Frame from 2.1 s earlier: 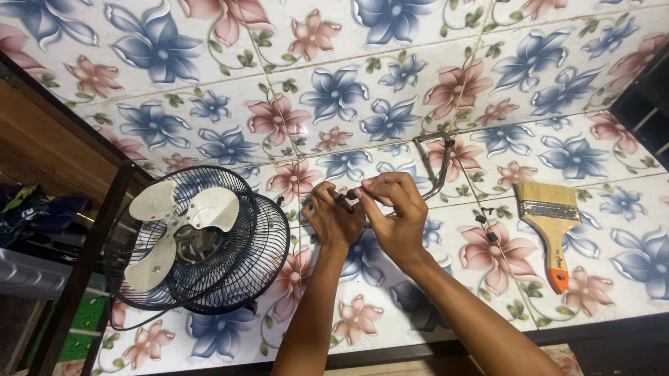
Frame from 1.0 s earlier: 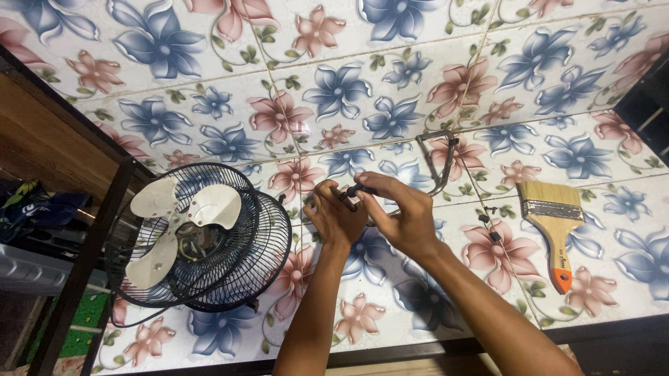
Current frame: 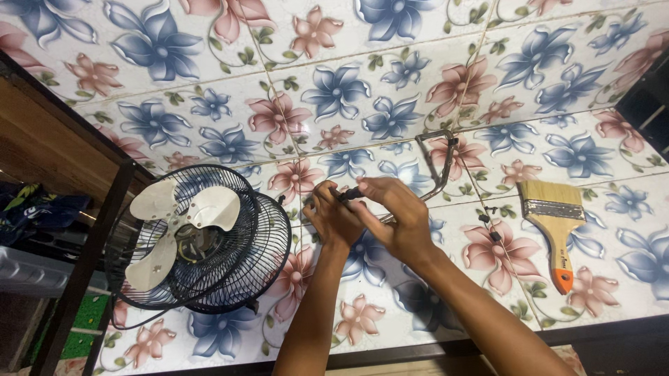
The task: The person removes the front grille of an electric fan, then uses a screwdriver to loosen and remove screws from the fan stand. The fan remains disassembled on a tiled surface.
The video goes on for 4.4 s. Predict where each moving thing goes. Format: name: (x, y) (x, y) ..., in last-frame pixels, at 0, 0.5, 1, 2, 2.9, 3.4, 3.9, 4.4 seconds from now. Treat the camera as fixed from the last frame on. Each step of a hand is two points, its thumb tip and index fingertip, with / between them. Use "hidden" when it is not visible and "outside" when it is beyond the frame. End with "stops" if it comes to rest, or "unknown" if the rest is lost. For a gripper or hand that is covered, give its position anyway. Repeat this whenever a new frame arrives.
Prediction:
black-handled screwdriver: (354, 193) (359, 192) (357, 194) (362, 189) (357, 191) (359, 192) (378, 195) (405, 213)
right hand: (357, 208)/(363, 188) (370, 201)/(372, 187) (368, 201)/(372, 187) (373, 194)/(378, 179) (365, 192)/(372, 184) (367, 200)/(371, 188) (394, 199)/(401, 188) (425, 200)/(427, 189)

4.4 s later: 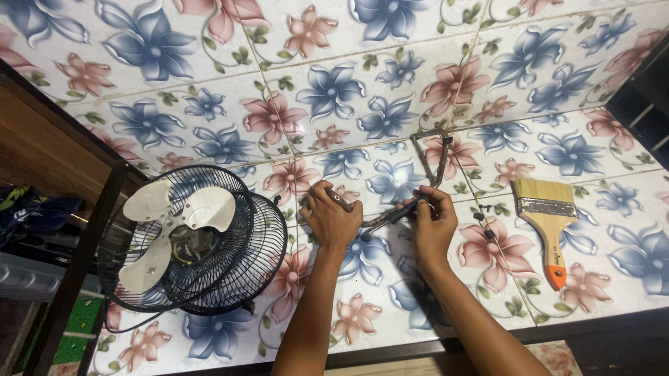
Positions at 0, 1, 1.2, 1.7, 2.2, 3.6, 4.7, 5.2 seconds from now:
bent metal tube fan stand: (385, 217) (400, 207) (403, 208) (399, 210) (393, 209) (370, 227) (404, 220) (397, 229)
black-handled screwdriver: (400, 213) (384, 235) (441, 229) (508, 227) (484, 215) (464, 178) (465, 197) (466, 199)
left hand: (356, 203)/(329, 185) (372, 212)/(317, 193) (372, 216)/(321, 194) (361, 214)/(327, 199) (390, 224)/(372, 201) (430, 169)/(423, 154) (414, 152)/(390, 154) (417, 152)/(398, 158)
right hand: (420, 200)/(422, 189) (376, 235)/(380, 233) (435, 231)/(437, 232) (499, 226)/(517, 237) (473, 212)/(472, 204) (476, 185)/(488, 180) (475, 201)/(485, 199) (477, 207)/(488, 205)

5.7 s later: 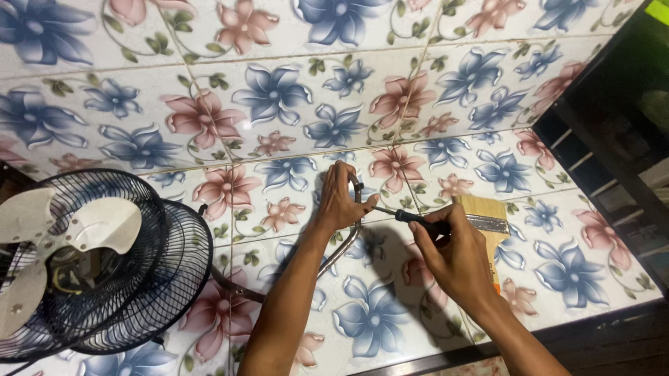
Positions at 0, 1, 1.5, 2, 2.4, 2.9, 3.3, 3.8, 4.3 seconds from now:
black-handled screwdriver: (407, 216) (391, 194) (390, 191) (384, 185) (379, 184) (376, 183) (372, 186) (370, 179) (387, 185)
left hand: (376, 196)/(353, 176) (366, 191)/(354, 169) (368, 190)/(354, 169) (374, 189)/(352, 167) (366, 189)/(353, 168) (371, 186)/(353, 166) (374, 187)/(354, 168) (367, 188)/(369, 179) (365, 183)/(365, 177)
right hand: (415, 227)/(431, 223) (396, 199)/(397, 191) (396, 193)/(397, 190) (384, 183)/(404, 199) (384, 191)/(392, 185) (378, 186)/(404, 191) (387, 192)/(388, 181) (368, 159)/(385, 153) (399, 181)/(413, 192)

